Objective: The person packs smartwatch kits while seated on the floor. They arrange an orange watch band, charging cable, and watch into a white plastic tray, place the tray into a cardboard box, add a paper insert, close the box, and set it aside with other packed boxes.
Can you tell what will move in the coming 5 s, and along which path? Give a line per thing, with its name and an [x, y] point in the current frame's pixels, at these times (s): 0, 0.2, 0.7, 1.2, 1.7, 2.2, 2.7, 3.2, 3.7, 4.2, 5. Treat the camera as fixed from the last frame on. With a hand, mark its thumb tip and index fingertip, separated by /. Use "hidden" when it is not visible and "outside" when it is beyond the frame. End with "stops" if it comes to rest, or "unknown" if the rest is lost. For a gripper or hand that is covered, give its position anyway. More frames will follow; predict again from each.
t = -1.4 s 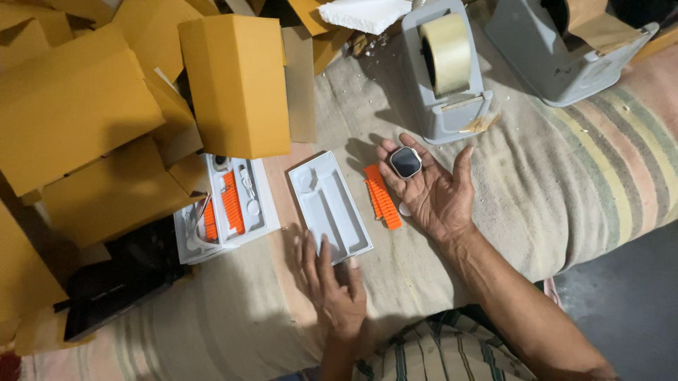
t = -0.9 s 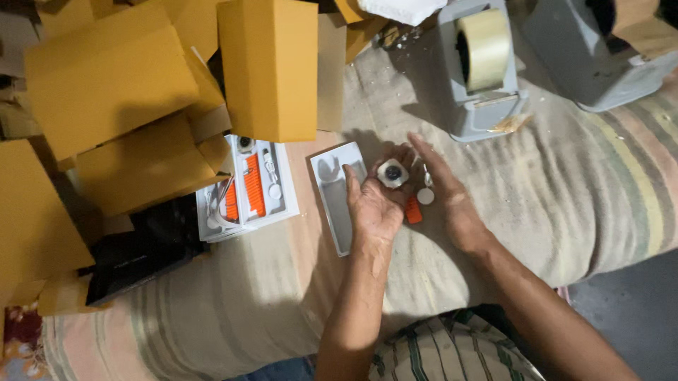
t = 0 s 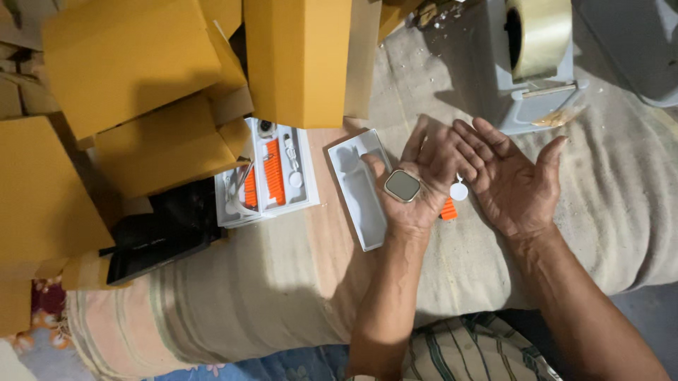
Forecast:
silver smartwatch body: [403, 185] [403, 180] [422, 176] [436, 185] [429, 208] [391, 200] [352, 168] [386, 154] [387, 153] stops
white plastic tray: [360, 190] [360, 190] [360, 190] [360, 190] [360, 190] [360, 190] [392, 192] [416, 194] [415, 193] [416, 193] [427, 187]
left hand: [363, 157]/[422, 133] [352, 158]/[417, 92] [356, 161]/[425, 92] [407, 182]/[417, 161] [406, 205]/[417, 180] [392, 203]/[375, 190] [368, 177]/[344, 154] [395, 169]/[379, 140] [393, 169]/[383, 138] [401, 184]/[388, 160] [518, 22]/[493, 51]
right hand: [573, 138]/[477, 130] [556, 147]/[483, 130] [422, 195]/[440, 176] [437, 193]/[456, 169] [439, 212]/[451, 189] [402, 192]/[400, 178] [420, 244]/[424, 230] [441, 255]/[438, 239] [439, 254]/[439, 241] [436, 252]/[438, 240] [559, 62]/[586, 42]

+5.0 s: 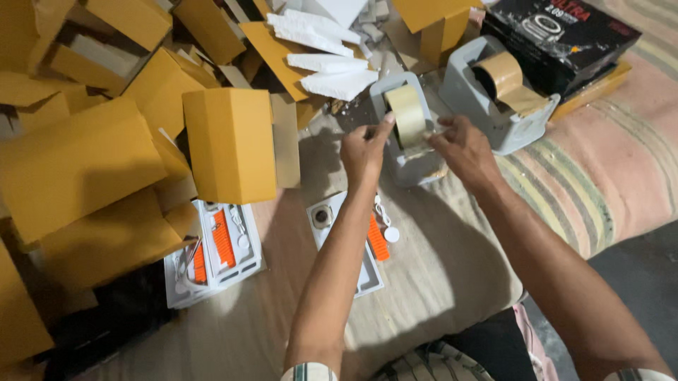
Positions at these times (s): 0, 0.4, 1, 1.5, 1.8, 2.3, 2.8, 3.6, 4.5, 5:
white plastic tray: [341, 241] [341, 241] [341, 241] [341, 241] [341, 241] [341, 241] [338, 249] [361, 254] [355, 259] [355, 259]
strip of clear tape: [415, 138] [416, 132] [422, 180] [433, 179] [433, 189] [376, 235] [384, 247] [334, 225] stops
left hand: [393, 114]/[385, 132] [409, 115]/[405, 124] [403, 172]/[406, 181] [428, 171]/[429, 170] [425, 182]/[424, 184] [362, 234]/[367, 218] [339, 270]/[307, 248] [355, 291]/[336, 271] [341, 274]/[303, 247] [342, 267]/[311, 245]
right hand: [429, 137]/[446, 121] [427, 134]/[445, 110] [439, 183]/[455, 173] [433, 184]/[449, 179] [436, 197]/[449, 183] [411, 247]/[394, 240] [398, 247]/[397, 245] [344, 220]/[353, 222] stops

